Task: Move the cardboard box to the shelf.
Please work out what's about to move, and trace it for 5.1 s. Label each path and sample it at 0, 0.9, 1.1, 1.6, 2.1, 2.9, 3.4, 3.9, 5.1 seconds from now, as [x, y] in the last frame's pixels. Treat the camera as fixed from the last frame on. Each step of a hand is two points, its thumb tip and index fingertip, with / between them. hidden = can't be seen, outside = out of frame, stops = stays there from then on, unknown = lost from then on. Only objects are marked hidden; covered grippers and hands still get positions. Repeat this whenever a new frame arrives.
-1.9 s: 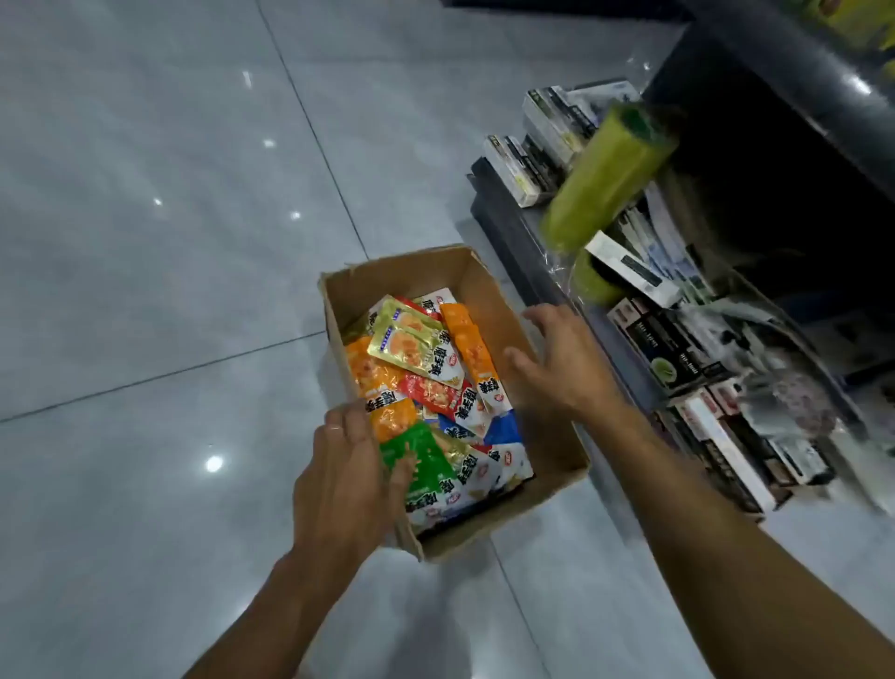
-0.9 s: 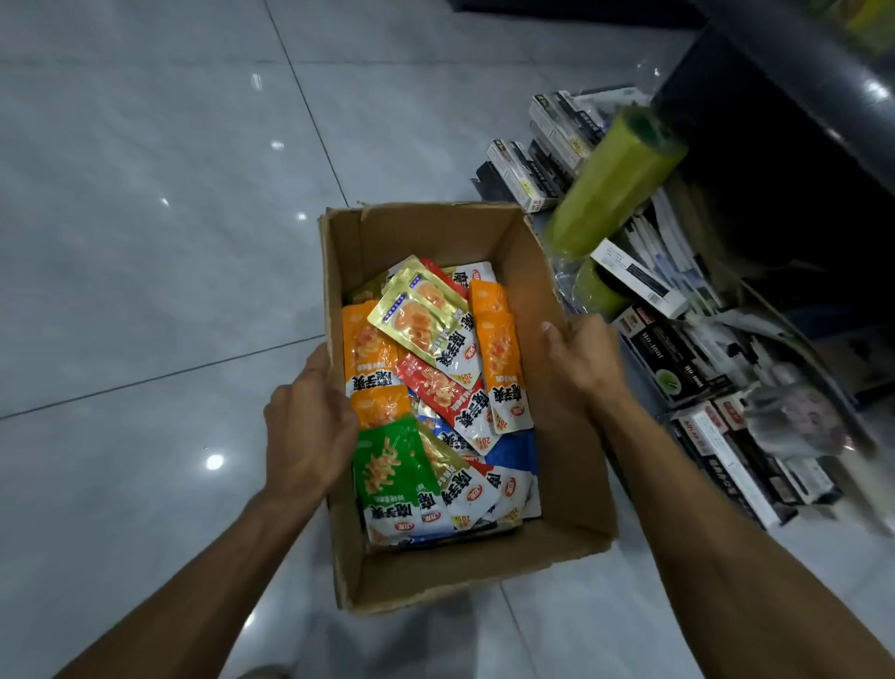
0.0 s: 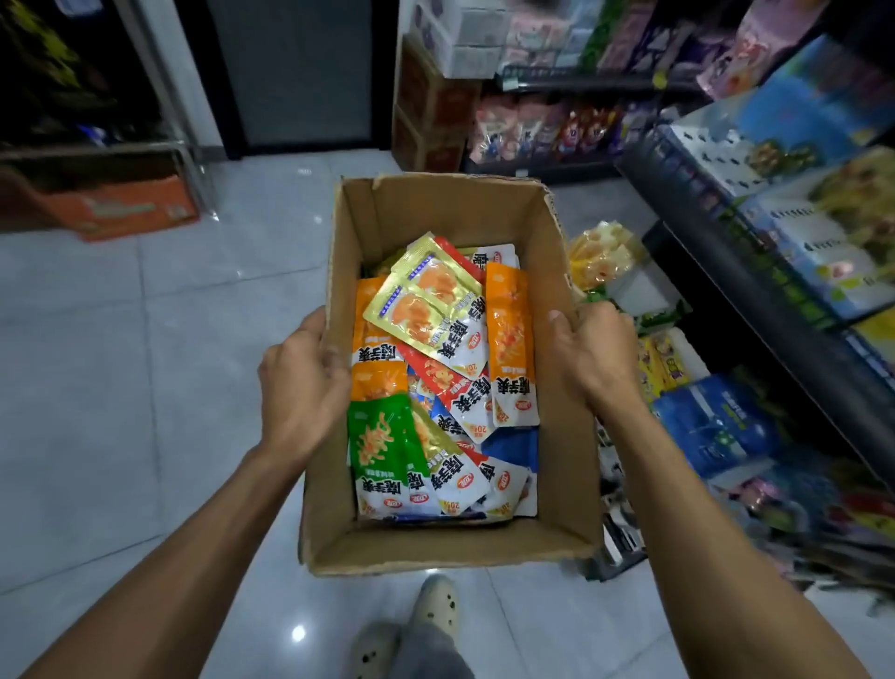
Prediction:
open cardboard box: [447, 375] [411, 89] [422, 39] outside outside outside [867, 15] outside outside
orange snack packet: [510, 346] [451, 89] [459, 42] outside outside outside [883, 15] outside outside
gold snack packets: [428, 305] [404, 90] [418, 44] outside outside [777, 6] [850, 24] outside outside
green snack packets: [387, 454] [371, 94] [382, 33] outside outside outside outside outside outside
orange snack packets: [372, 319] [375, 58] [393, 11] outside outside outside outside outside outside
red snack packet: [459, 259] [425, 52] [441, 11] outside outside outside [872, 9] outside outside
left hand: [327, 342]/[338, 304] [343, 68]/[358, 64] [363, 20]/[378, 11] outside outside outside [831, 8]/[836, 2] outside outside
right hand: [555, 306]/[572, 345] [484, 84]/[482, 97] [493, 38]/[488, 51] outside outside outside/[839, 5] outside outside outside

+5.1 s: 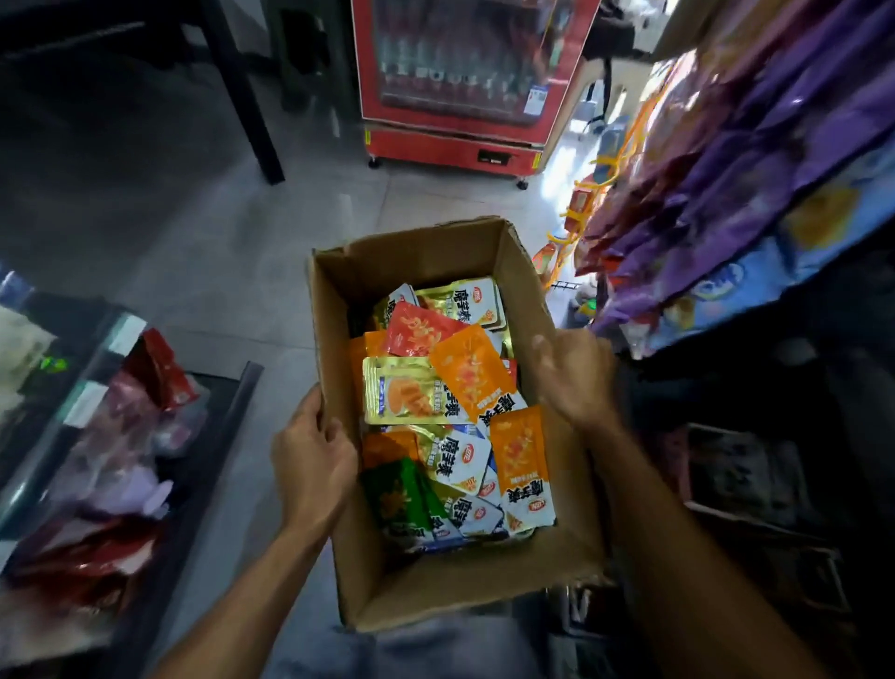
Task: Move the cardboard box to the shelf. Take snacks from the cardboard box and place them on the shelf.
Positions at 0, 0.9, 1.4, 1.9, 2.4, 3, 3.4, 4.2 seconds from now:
open cardboard box: [450, 423] [386, 417] [382, 435] [391, 446] [415, 453] stops
orange snack packet: [477, 375] [405, 400] [399, 416] [417, 429] [404, 441] [404, 450] [426, 439] [400, 483]
gold snack packets: [422, 409] [375, 415] [376, 429] [391, 441] [391, 441] [396, 434] [415, 426] hidden
green snack packets: [406, 501] [358, 445] [350, 456] [371, 474] [371, 474] [371, 474] [371, 474] hidden
orange snack packets: [366, 357] [349, 386] [351, 401] [378, 419] stops
red snack packet: [422, 332] [381, 373] [382, 390] [409, 411] stops
left hand: [332, 417]/[333, 380] [331, 409]/[332, 395] [335, 423]/[334, 409] [361, 437]/[358, 421] [377, 448]/[369, 430] [384, 456]/[376, 434] stops
right hand: [538, 331]/[543, 362] [436, 382]/[437, 399] [430, 403]/[430, 414] [437, 427]/[450, 414] [407, 459]/[410, 445] [415, 455]/[416, 420] [419, 444]/[426, 435] [394, 485]/[396, 474]

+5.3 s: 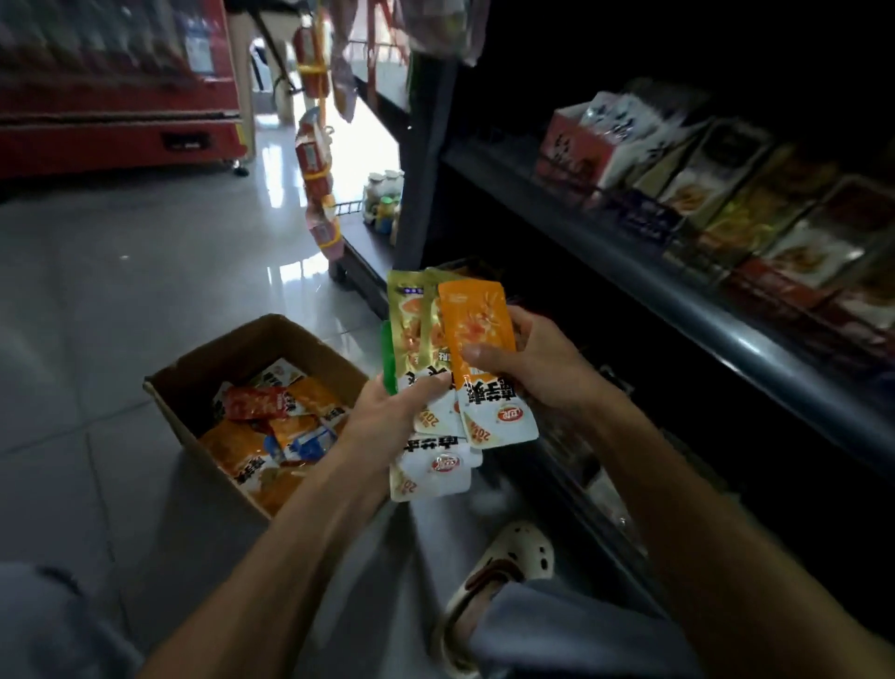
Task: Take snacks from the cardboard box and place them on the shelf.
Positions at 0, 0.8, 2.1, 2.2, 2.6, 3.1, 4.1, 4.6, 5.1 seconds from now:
orange snack packet: [485, 361] outside outside outside outside outside stops
gold snack packets: [424, 353] outside hidden hidden hidden hidden hidden outside outside
green snack packets: [420, 455] [887, 551] outside outside outside outside outside outside outside
left hand: [447, 378]/[441, 380] [891, 434]/[888, 409] outside outside outside outside outside outside outside
right hand: [462, 352]/[468, 322] outside outside outside outside outside outside outside outside

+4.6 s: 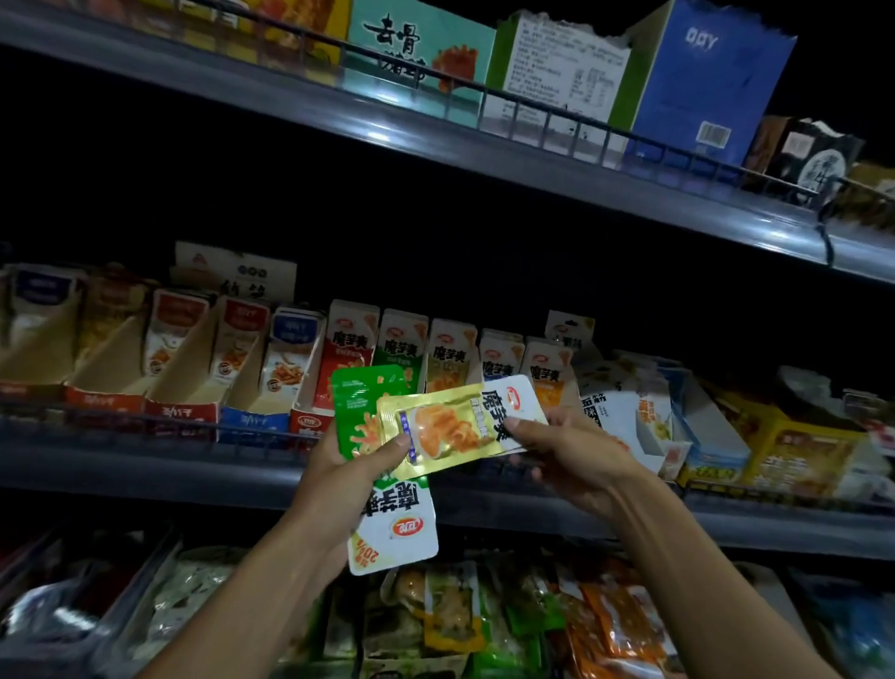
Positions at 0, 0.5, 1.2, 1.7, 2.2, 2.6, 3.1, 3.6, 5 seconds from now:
gold snack packets: [461, 424] [498, 359] [456, 376] [455, 373] [436, 351] stops
green snack packets: [385, 476] [376, 437] [354, 443] [356, 450] [370, 429] [393, 448] [408, 393] [397, 364] [347, 400]
left hand: [412, 438]/[400, 418] [402, 418]/[397, 403] [388, 424]/[386, 410] [352, 419]/[354, 453] [375, 387]/[378, 381] [360, 416]/[350, 406] [367, 419]/[368, 421] [390, 426]/[375, 401] [310, 443]/[291, 436]
right hand: [500, 429]/[499, 429] [521, 340]/[524, 337] [470, 357]/[472, 330] [460, 348]/[473, 335] [394, 417]/[408, 418] [419, 445]/[450, 461] [446, 394]/[451, 387] [416, 346]/[418, 309] [312, 366]/[322, 339]

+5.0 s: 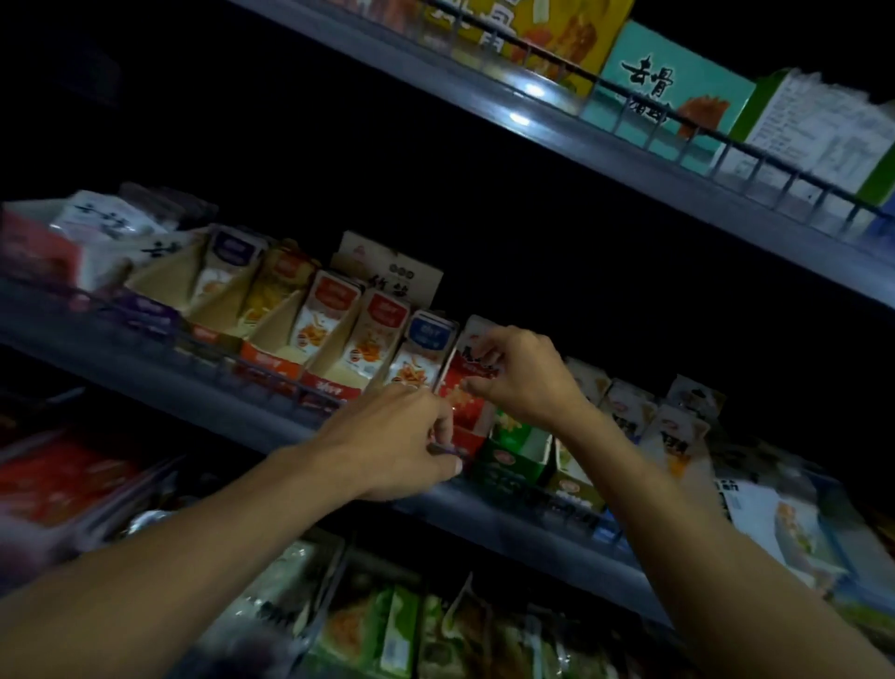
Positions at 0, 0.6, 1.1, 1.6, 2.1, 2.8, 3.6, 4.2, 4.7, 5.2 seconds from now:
orange snack packets: hidden hidden outside outside outside outside outside outside outside [156, 441]
orange snack packets: hidden hidden outside outside outside outside outside outside outside [123, 558]
red snack packet: hidden outside outside outside outside outside outside outside outside [106, 520]
left hand: [467, 456]/[449, 443] outside outside unknown
right hand: [462, 377]/[474, 352] outside/[13, 459] outside outside outside outside outside outside [1, 475]/[45, 460] [267, 434]/[262, 418]

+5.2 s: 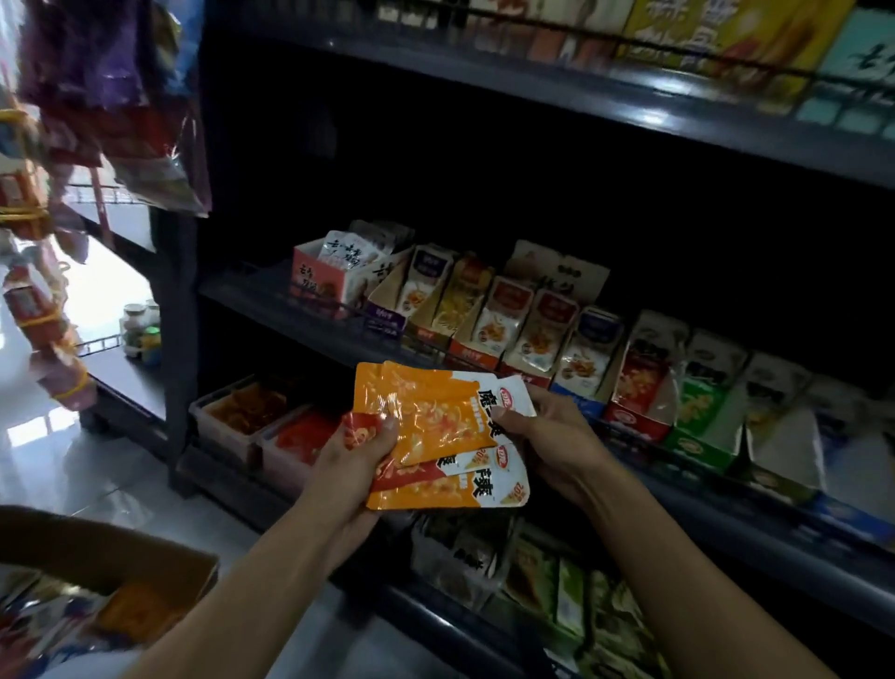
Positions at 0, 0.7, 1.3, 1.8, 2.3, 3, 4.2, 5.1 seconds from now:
orange snack packets: [450, 412] [670, 396] [719, 460] outside outside outside outside hidden
orange snack packets: [447, 484] [513, 443] [657, 439] [822, 437] [890, 445] [883, 457] [878, 415] outside
red snack packet: [413, 462] [476, 438] [604, 447] [762, 431] [830, 439] [818, 448] [882, 489] outside
left hand: [403, 418]/[402, 408] [465, 409]/[463, 401] [619, 422]/[614, 411] [749, 404]/[734, 382] [811, 412]/[796, 396] [806, 423]/[790, 406] [870, 460]/[827, 422] outside/[893, 483]
right hand: [493, 412]/[486, 400] [693, 397]/[689, 384] [738, 444]/[739, 424] outside outside outside [893, 450]/[891, 452] outside

